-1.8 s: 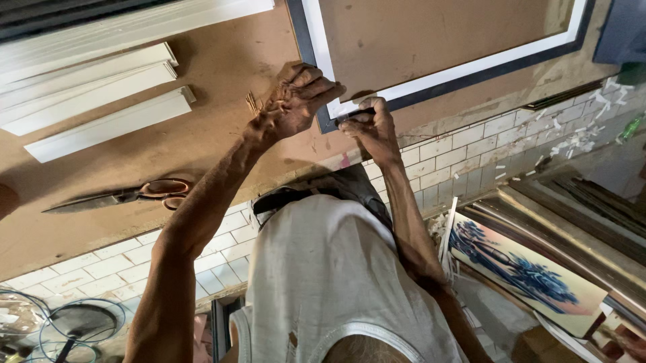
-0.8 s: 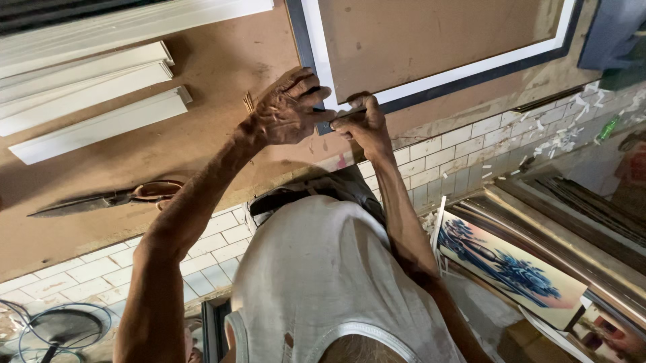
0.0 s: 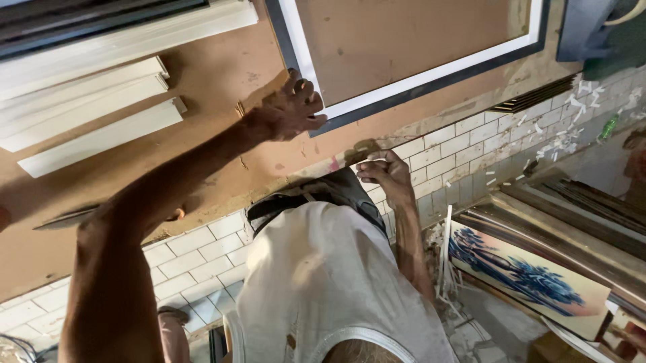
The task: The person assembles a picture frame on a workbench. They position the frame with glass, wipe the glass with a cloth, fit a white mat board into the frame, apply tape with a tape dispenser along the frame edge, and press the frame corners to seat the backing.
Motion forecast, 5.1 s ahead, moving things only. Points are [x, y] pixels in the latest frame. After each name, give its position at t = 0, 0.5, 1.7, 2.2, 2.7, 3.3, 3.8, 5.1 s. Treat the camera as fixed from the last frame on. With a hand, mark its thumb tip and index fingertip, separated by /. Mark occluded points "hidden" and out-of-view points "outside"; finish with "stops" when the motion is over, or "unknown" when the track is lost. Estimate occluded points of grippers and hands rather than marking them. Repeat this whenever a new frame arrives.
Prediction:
black frame with white mat: [409, 42] [409, 42] [429, 31] [443, 36] outside outside outside outside
left hand: [288, 91]/[307, 73] [306, 124]/[321, 118] [365, 122]/[356, 126] [346, 121]/[335, 132] outside outside outside outside
right hand: [367, 166]/[371, 156] [368, 179]/[369, 171] [564, 21]/[580, 5] [569, 36]/[577, 24] outside outside outside outside

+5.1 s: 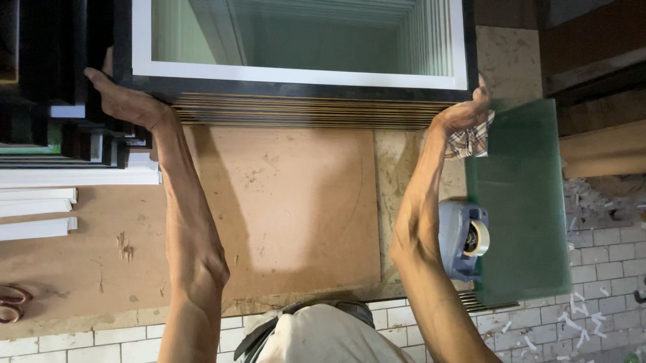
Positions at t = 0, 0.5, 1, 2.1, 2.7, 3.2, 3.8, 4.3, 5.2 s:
black frame with white mat: [298, 34] [353, 177] stops
plain black picture frame: hidden hidden hidden [480, 324] outside [342, 288] [302, 250] [295, 249] [295, 249]
clear glass pane: [519, 202] [519, 202] [519, 202] [519, 202] [519, 202] [519, 202] [519, 202] [499, 234] [515, 211]
left hand: [82, 75]/[117, 42] [76, 90]/[99, 66] [332, 277]/[340, 267] [333, 359]/[337, 350] outside [242, 348]/outside [244, 298]/[258, 304] [322, 314]/[322, 297] [308, 284]/[313, 274]
right hand: [485, 89]/[477, 70] [492, 99]/[482, 83] [373, 358]/[364, 349] [462, 319]/[460, 315] outside outside [352, 316]/[358, 298] [500, 302]/[505, 302] [562, 314]/[559, 306]

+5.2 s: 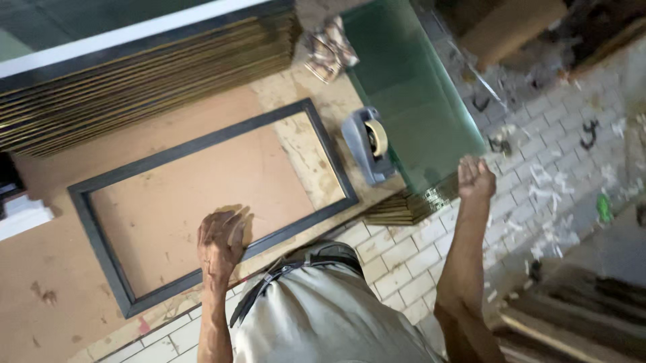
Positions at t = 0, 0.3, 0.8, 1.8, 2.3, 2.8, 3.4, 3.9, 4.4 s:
plain black picture frame: [217, 204] [217, 204] [217, 204] [217, 204] [217, 204] [217, 204] [212, 207] [203, 204] [203, 204]
clear glass pane: [412, 91] [421, 76] [333, 147] [211, 197] [212, 204] [210, 208] [212, 207] [203, 204] [203, 204]
left hand: [239, 227]/[239, 214] [236, 209]/[234, 202] [123, 97]/[41, 79] [140, 248]/[103, 246] [151, 259]/[112, 262] [144, 265]/[112, 265] [119, 302]/[106, 292] [126, 218]/[100, 206] [120, 218]/[92, 208]
right hand: [485, 159]/[480, 153] [526, 164]/[519, 170] [531, 165]/[524, 165] [331, 153]/[330, 144] [337, 167]/[334, 152] [344, 183]/[341, 160] [355, 199]/[360, 186] [298, 147]/[306, 119] [324, 78]/[325, 43]

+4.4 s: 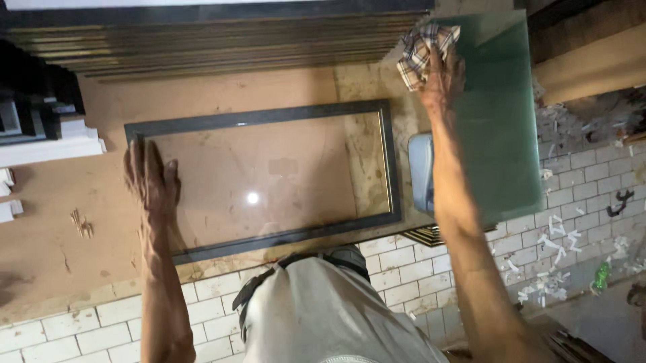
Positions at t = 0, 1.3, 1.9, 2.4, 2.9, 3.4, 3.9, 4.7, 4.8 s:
plaid cloth: [426, 54] [239, 115] [98, 205] [337, 222] [374, 212] [338, 122] [167, 208] [145, 150] [145, 181]
left hand: [173, 163]/[147, 145] [158, 198]/[143, 183] [145, 207]/[119, 186] [162, 198]/[149, 182] [153, 202]/[142, 187] [156, 194]/[146, 178] [146, 187]/[144, 174] [196, 259]/[160, 238] [194, 261]/[158, 239]
right hand: [410, 79]/[428, 43] [246, 142]/[261, 109] [154, 224]/[143, 186] [331, 240]/[345, 225] [365, 214]/[382, 200] [324, 127]/[336, 108] [156, 236]/[159, 209] [147, 172]/[143, 152] [150, 214]/[143, 189]

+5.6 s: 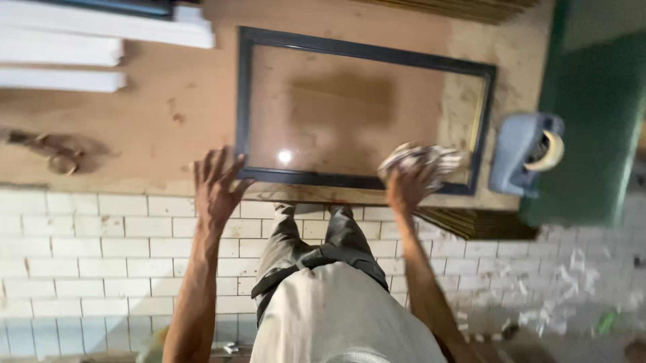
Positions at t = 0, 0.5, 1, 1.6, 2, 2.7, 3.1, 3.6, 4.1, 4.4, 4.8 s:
plaid cloth: [422, 163] [237, 141] [150, 99] [141, 107] stops
bunch of long white mat strips: [106, 22] [106, 22] [106, 22] [106, 22] [106, 22] outside outside outside outside outside outside
left hand: [254, 181]/[242, 156] [252, 181]/[242, 153] [191, 144]/[172, 119] [292, 141]/[284, 132] [210, 93]/[195, 69] [187, 120]/[174, 103] [191, 85]/[178, 69] [194, 109]/[170, 82] [193, 117]/[172, 88] [193, 114]/[177, 89] [192, 112]/[177, 89]
right hand: [394, 165]/[425, 154] [255, 162]/[249, 133] [373, 194]/[370, 187] [413, 156]/[407, 148] [292, 65]/[291, 54] [203, 40]/[192, 19] [201, 43]/[183, 21] [197, 60]/[197, 43] [190, 68]/[193, 44] [191, 69]/[185, 47] [180, 50]/[166, 27]

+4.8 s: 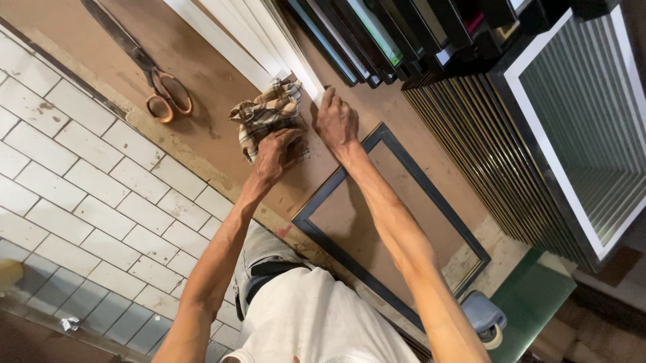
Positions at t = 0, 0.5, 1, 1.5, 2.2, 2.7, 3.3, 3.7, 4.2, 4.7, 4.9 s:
bunch of long white mat strips: [281, 46] [275, 43] [257, 40] [247, 32] [264, 28] [260, 23] [335, 177] [338, 252] [342, 281] [358, 283] [359, 288]
left hand: [297, 151]/[304, 129] [304, 119]/[301, 102] [281, 59]/[290, 62] [276, 50]/[282, 56] outside unknown
right hand: [325, 102]/[332, 83] [331, 101]/[329, 92] [316, 115]/[310, 101] [307, 122]/[303, 103] [322, 116]/[322, 99] [323, 114]/[323, 98] [372, 264]/[364, 256] [380, 321]/[373, 308] [377, 319]/[382, 308] [395, 318]/[398, 311] [395, 322]/[402, 315]

